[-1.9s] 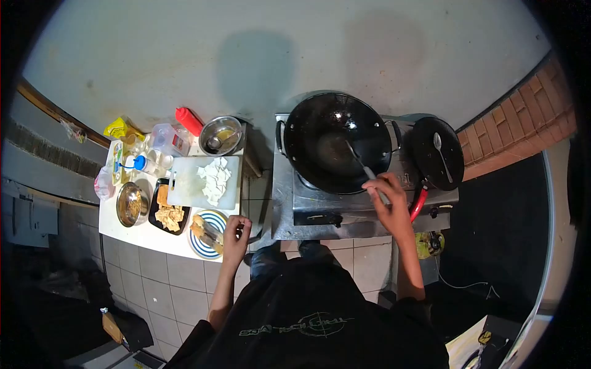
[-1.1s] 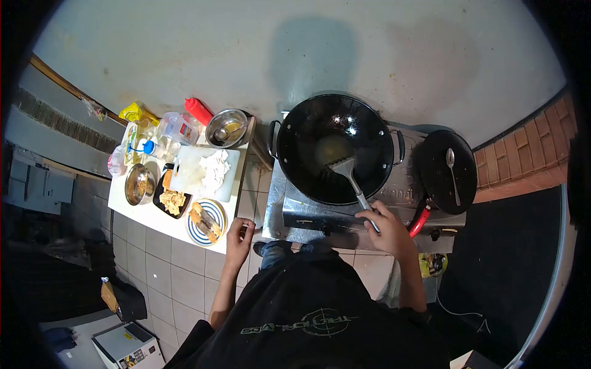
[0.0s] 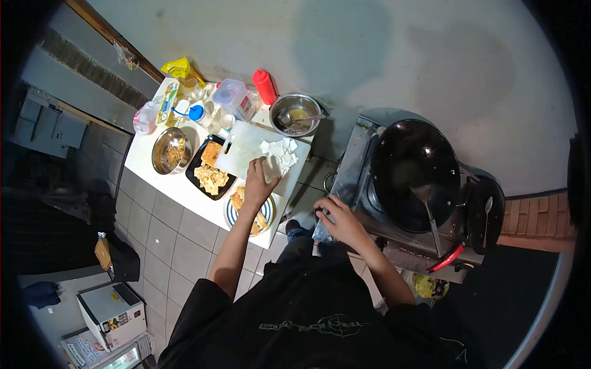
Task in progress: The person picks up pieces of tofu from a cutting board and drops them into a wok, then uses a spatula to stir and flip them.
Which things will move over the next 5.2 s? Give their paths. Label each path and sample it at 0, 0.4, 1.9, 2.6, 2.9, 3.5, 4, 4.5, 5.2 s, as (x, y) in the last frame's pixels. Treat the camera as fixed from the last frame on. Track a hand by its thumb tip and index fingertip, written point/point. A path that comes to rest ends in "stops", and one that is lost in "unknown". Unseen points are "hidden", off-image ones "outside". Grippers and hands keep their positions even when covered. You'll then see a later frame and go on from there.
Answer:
handful of white tofu pieces: (281, 154) (281, 154) (281, 154) (275, 156) (267, 158) (265, 159) (270, 156) (281, 154) (331, 194)
left hand: (279, 176)/(264, 156) (273, 185)/(261, 162) (264, 180)/(253, 165) (260, 182)/(253, 172) (261, 155)/(264, 153) (263, 156)/(264, 156) (269, 155)/(270, 152) (280, 155)/(279, 149) (330, 194)/(331, 186)
right hand: (320, 211)/(319, 204) (277, 157)/(279, 139) (280, 148)/(281, 143) (276, 146)/(276, 142) (272, 150)/(271, 146) (273, 157)/(273, 146) (276, 149)/(276, 148) (294, 142)/(292, 142) (418, 158)/(416, 158)

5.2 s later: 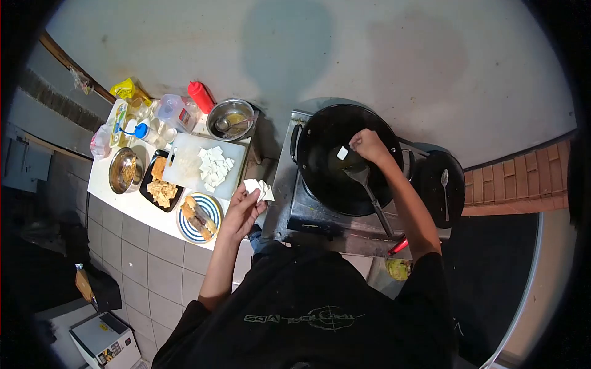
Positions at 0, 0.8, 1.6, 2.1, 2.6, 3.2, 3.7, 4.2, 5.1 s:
handful of white tofu pieces: (259, 189) (322, 188) (284, 192) (309, 186) (320, 187) (300, 187) (313, 183) (318, 184) (292, 184)
left hand: (256, 189)/(258, 181) (320, 187)/(314, 175) (288, 193)/(281, 180) (313, 186)/(308, 174) (323, 185)/(319, 175) (302, 186)/(299, 178) (314, 180)/(311, 172) (316, 182)/(313, 172) (293, 181)/(290, 172)
right hand: (352, 142)/(351, 142) (340, 189)/(340, 189) (363, 147)/(362, 147) (345, 173)/(346, 166) (349, 174)/(348, 171) (344, 146)/(341, 147) (331, 181)/(333, 177) (337, 182)/(339, 182) (353, 191)/(356, 187)

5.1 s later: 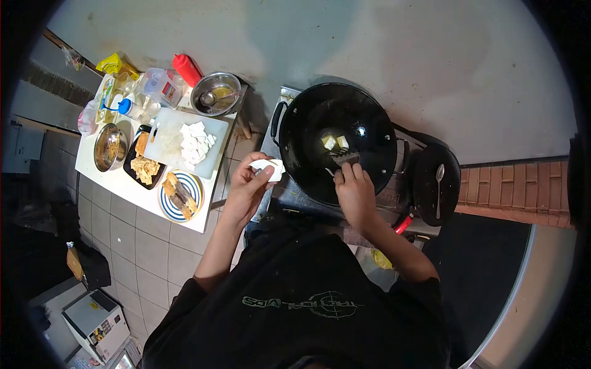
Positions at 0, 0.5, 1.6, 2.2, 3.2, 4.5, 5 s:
handful of white tofu pieces: (269, 169) (286, 182) (297, 186) (280, 182) (299, 181) (294, 185) (308, 193)
left hand: (271, 166)/(268, 155) (288, 180)/(287, 170) (302, 184)/(298, 175) (283, 180)/(280, 171) (305, 178)/(302, 169) (298, 183)/(295, 171) (311, 192)/(311, 182)
right hand: (339, 180)/(342, 175) (308, 196)/(313, 188) (367, 141)/(369, 140) (338, 149)/(338, 144) (360, 159)/(361, 159) (312, 184)/(314, 183) (324, 191)/(324, 190)

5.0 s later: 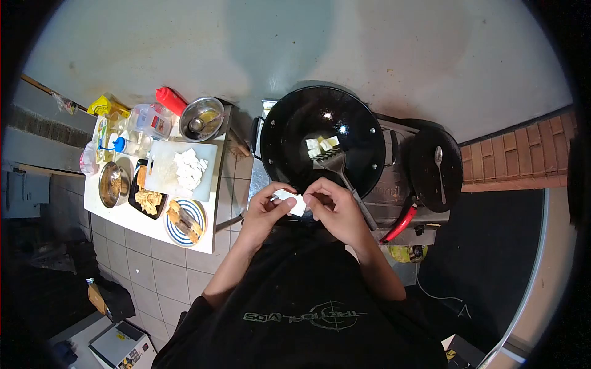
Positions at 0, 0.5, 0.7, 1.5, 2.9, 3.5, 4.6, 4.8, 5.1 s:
handful of white tofu pieces: (291, 202) (289, 201) (285, 204) (283, 194) (266, 198) (279, 212) (275, 213) (277, 212) (297, 212)
left hand: (294, 201)/(294, 190) (298, 202)/(296, 193) (293, 205)/(290, 195) (288, 196)/(285, 186) (267, 201)/(270, 198) (269, 215)/(267, 207) (274, 215)/(271, 211) (276, 215)/(274, 210) (295, 215)/(292, 206)
right hand: (305, 197)/(306, 197) (345, 163)/(344, 161) (338, 128)/(338, 127) (298, 199)/(302, 195) (328, 184)/(330, 183) (275, 221)/(283, 216) (359, 152)/(364, 148) (363, 151)/(369, 145) (310, 221)/(314, 213)

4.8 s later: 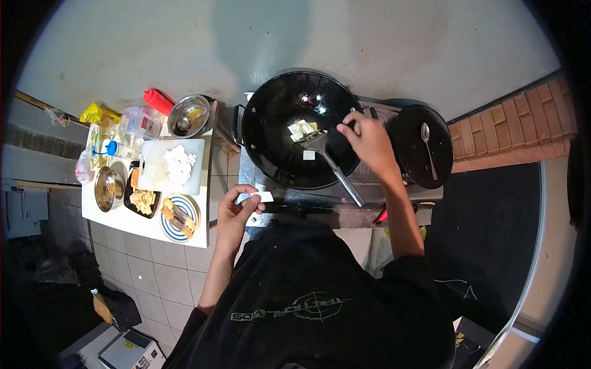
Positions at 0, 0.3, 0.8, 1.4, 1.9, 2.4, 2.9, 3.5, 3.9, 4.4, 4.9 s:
slotted spatula with metal handle: (332, 164) (332, 164) (332, 164) (332, 164) (332, 164) (350, 128) (334, 134) (329, 136) (330, 128) (330, 136) (325, 133)
handful of white tofu pieces: (263, 196) (282, 194) (301, 137) stops
left hand: (258, 195)/(256, 191) (276, 193)/(273, 184) (239, 192)/(241, 193) (210, 187)/(242, 181) (226, 181)/(230, 180) (254, 194)/(247, 196) stops
right hand: (341, 127)/(347, 122) (291, 196)/(294, 189) (297, 150)/(302, 147) (238, 215)/(226, 193) (345, 195)/(354, 172) (367, 153)/(370, 140) (350, 153)/(354, 140) (345, 156)/(348, 146) (344, 145)/(347, 135) (352, 152)/(352, 143) (344, 149)/(345, 140)

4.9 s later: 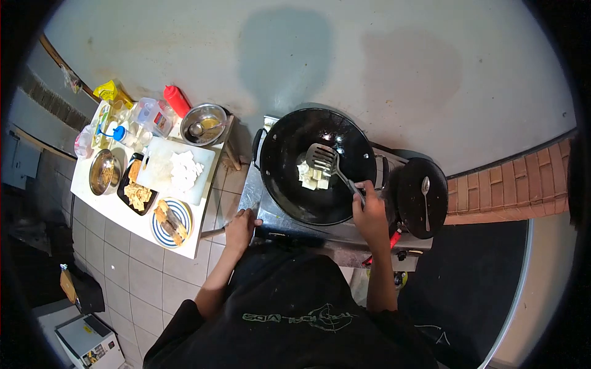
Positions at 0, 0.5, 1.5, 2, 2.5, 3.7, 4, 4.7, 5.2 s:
slotted spatula with metal handle: (340, 174) (332, 184) (368, 161) (367, 168) (355, 176) (360, 171) (368, 178) (341, 179) (351, 169)
right hand: (356, 193)/(358, 185) (354, 204)/(354, 195) (374, 179)/(375, 177) (369, 174)/(372, 168) (361, 176)/(366, 175) (360, 177)/(366, 173) (368, 178)/(376, 179) (364, 166)/(363, 173) (354, 174)/(359, 172)

